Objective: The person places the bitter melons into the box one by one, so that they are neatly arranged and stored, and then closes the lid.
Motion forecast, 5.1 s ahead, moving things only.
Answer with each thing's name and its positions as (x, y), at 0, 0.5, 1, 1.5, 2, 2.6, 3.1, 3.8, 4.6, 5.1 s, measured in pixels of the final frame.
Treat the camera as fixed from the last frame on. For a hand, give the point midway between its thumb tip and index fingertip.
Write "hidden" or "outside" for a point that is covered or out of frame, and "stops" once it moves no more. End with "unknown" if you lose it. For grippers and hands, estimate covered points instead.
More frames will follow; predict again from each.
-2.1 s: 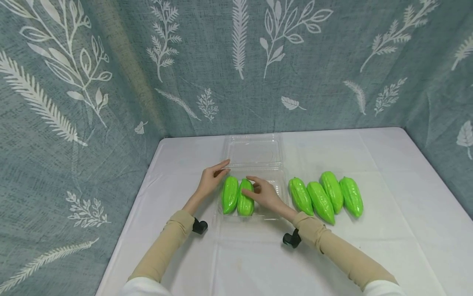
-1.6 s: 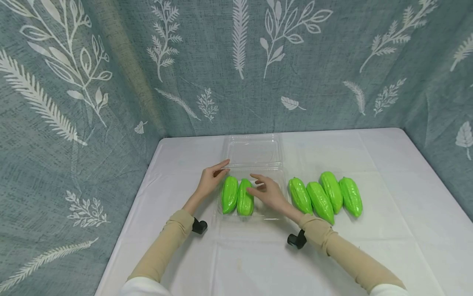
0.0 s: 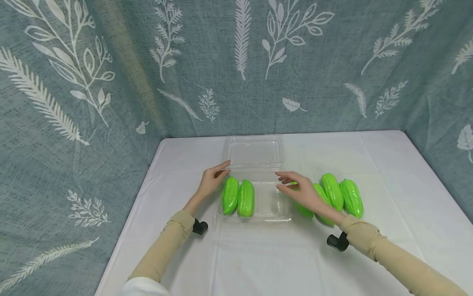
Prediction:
right hand: (266, 179) (283, 173) (309, 160) (331, 157) (334, 162) (331, 177) (330, 184) stops

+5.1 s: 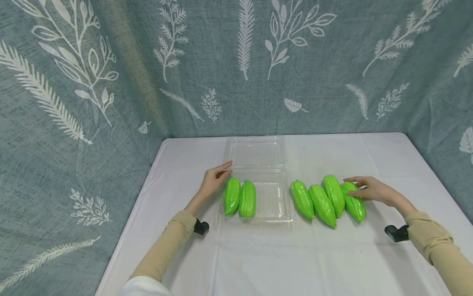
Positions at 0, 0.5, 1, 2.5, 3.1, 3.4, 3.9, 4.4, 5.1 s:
green bitter melon: (353, 201) (353, 202) (354, 202) (358, 180) (356, 179) (351, 177) (345, 176) (335, 176) (324, 176)
right hand: (332, 185) (332, 186) (332, 185) (340, 165) (339, 162) (335, 161) (328, 160) (320, 160) (309, 160)

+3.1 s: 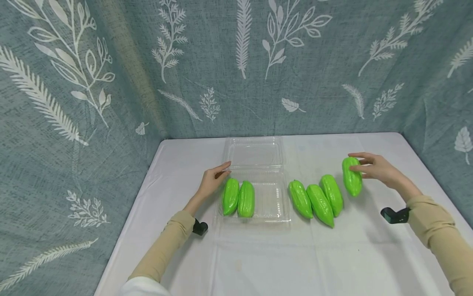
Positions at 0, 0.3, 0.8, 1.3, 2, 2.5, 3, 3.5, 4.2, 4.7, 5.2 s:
green bitter melon: (353, 177) (348, 175) (342, 174) (332, 174) (322, 175) (311, 175) (302, 176) (294, 179) (284, 181) (276, 183) (270, 184)
right hand: (336, 161) (332, 160) (326, 159) (318, 159) (307, 159) (298, 160) (290, 161) (283, 163) (273, 165) (265, 166) (260, 168)

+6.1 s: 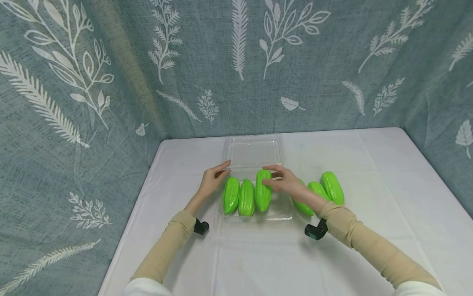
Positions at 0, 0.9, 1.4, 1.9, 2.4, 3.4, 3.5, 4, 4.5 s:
right hand: (253, 174) (251, 178) (250, 180) (247, 181) (247, 180) (247, 179) (247, 179) (249, 176) (251, 178)

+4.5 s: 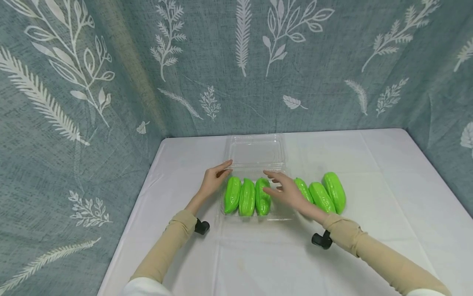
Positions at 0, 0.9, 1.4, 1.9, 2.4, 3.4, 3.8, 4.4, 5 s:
right hand: (254, 179) (274, 174) (289, 168) (303, 161) (316, 157) (319, 161) (316, 167) (314, 174) (314, 175)

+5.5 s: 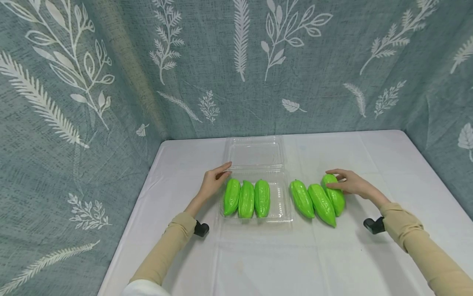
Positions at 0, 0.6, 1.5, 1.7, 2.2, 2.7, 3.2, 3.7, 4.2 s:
green bitter melon: (334, 195) (334, 194) (334, 192) (335, 190) (339, 183) (342, 179) (344, 175) (338, 174) (328, 174)
right hand: (313, 178) (314, 178) (314, 175) (315, 173) (319, 166) (324, 161) (326, 158) (320, 158) (312, 157)

